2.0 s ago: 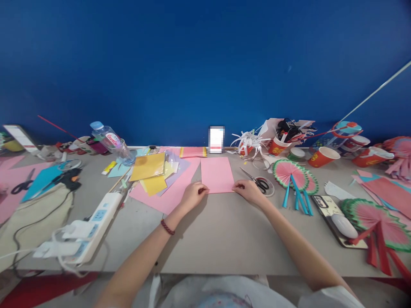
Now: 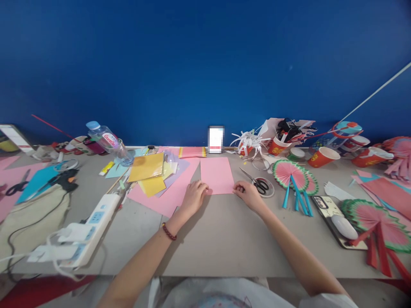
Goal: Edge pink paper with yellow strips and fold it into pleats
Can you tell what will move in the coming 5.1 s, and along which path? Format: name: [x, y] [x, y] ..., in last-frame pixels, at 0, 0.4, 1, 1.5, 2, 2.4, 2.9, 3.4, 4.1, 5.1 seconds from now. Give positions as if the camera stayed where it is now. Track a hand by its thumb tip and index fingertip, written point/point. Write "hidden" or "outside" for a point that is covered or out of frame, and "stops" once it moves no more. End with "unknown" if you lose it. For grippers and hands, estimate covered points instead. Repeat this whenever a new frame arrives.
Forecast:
left hand: [206, 191]/[209, 192] [212, 205]/[215, 200] [218, 211]/[217, 194] [220, 211]/[216, 194] [219, 211]/[216, 194] [217, 210]/[215, 196] [217, 211]/[214, 195] [212, 193]/[211, 194] [208, 191]/[209, 192] [207, 191]/[209, 194]
right hand: [235, 190]/[234, 192] [234, 197]/[231, 198] [227, 207]/[224, 194] [227, 207]/[224, 194] [229, 205]/[227, 195] [232, 204]/[229, 196] [235, 205]/[229, 194] [239, 193]/[233, 187] [234, 191]/[232, 191] [234, 191]/[232, 192]

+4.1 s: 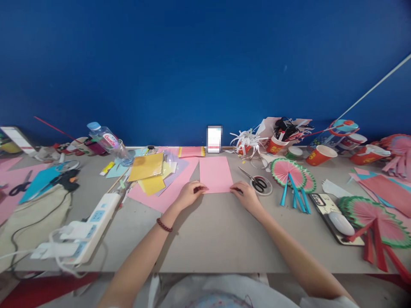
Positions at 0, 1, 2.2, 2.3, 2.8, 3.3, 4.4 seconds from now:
pink paper sheet with yellow edge strips: [216, 175] [215, 175] [215, 174] [215, 174] [215, 174] [215, 175] [223, 182]
left hand: [207, 190]/[208, 190] [205, 190]/[207, 193] [216, 208]/[216, 193] [217, 208]/[215, 193] [217, 208]/[213, 193] [216, 209]/[213, 195] [209, 195]/[205, 188]
right hand: [232, 189]/[230, 190] [232, 189]/[231, 191] [227, 205]/[221, 193] [226, 205]/[221, 193] [226, 205]/[221, 193] [226, 205]/[222, 193] [232, 195]/[225, 191]

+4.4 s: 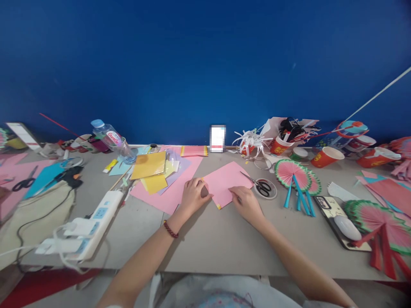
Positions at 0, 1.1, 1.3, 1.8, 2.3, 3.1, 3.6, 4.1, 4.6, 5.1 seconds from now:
pink paper sheet with yellow edge strips: [226, 182] [212, 178] [214, 179] [219, 177] [218, 177] [218, 176] [218, 177] [218, 177] [215, 176] [218, 177]
left hand: [212, 195]/[208, 187] [216, 198]/[207, 198] [214, 200]/[209, 200] [215, 198]/[214, 197] [214, 195]/[213, 196] [211, 192]/[214, 194] [212, 204]/[216, 204] [218, 211]/[219, 197] stops
right hand: [235, 195]/[228, 191] [239, 186]/[235, 184] [228, 196]/[228, 195] [234, 192]/[236, 194] [233, 192]/[234, 194] [233, 193]/[234, 194] [233, 193]/[231, 195] [228, 208]/[222, 197] stops

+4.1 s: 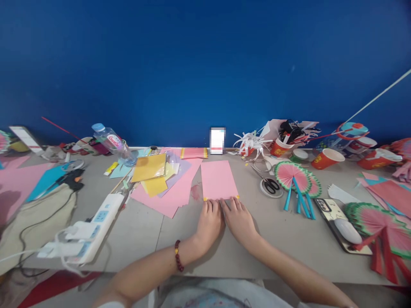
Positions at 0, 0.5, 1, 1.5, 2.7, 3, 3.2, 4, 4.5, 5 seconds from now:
pink paper sheet with yellow edge strips: [218, 180] [215, 178] [219, 180] [219, 180] [219, 180] [220, 180] [219, 180] [219, 180] [219, 180] [228, 183]
right hand: [229, 211]/[222, 200] [227, 210]/[221, 198] [226, 211]/[222, 199] [226, 211]/[222, 199] [228, 214]/[222, 201] [228, 214]/[222, 200] [228, 214]/[223, 200] [228, 213]/[224, 201] [241, 199]/[234, 192] [232, 207]/[228, 205]

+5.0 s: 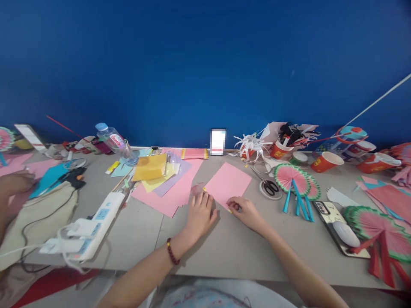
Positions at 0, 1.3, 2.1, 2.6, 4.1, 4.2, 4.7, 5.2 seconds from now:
pink paper sheet with yellow edge strips: [227, 184] [234, 224] [228, 224] [223, 222] [220, 170] [223, 164] [218, 180] [218, 179]
left hand: [215, 209]/[214, 197] [207, 208]/[220, 200] [208, 198]/[208, 196] [204, 194]/[205, 193] [205, 169]/[208, 170] [207, 175]/[210, 174] [208, 200]/[212, 201] [209, 194]/[210, 195]
right hand: [231, 207]/[227, 206] [220, 190]/[218, 189] [231, 191]/[230, 191] [230, 189]/[231, 193] [242, 171]/[237, 170] [246, 176]/[241, 174] [236, 200]/[232, 201] [235, 194]/[233, 195]

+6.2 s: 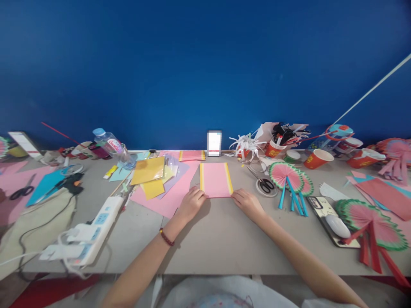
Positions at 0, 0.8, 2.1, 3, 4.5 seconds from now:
left hand: [205, 198]/[207, 200] [202, 201]/[204, 204] [208, 213]/[213, 199] [220, 214]/[216, 197] [197, 207]/[204, 195]
right hand: [233, 197]/[231, 199] [235, 200]/[233, 201] [232, 207]/[226, 199] [225, 210]/[221, 198] [236, 201]/[230, 198]

